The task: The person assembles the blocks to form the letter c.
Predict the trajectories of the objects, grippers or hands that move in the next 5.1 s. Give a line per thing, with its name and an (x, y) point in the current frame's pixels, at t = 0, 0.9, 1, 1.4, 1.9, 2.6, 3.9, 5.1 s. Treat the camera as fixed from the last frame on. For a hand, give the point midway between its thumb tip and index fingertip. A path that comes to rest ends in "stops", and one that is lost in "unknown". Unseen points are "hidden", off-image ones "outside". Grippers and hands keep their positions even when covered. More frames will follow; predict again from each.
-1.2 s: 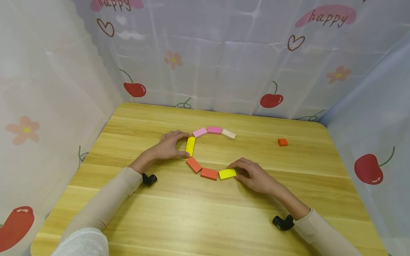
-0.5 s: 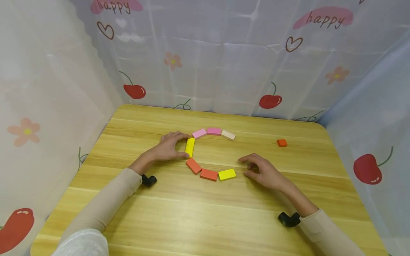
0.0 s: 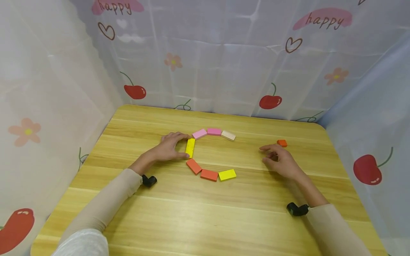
small orange-red square block: (282, 143) (282, 143) (282, 143) (281, 144) (281, 145) (272, 150) (252, 162) (241, 169)
right hand: (263, 154) (284, 143) (284, 142) (284, 143) (283, 145) (275, 150) (254, 162) (243, 168)

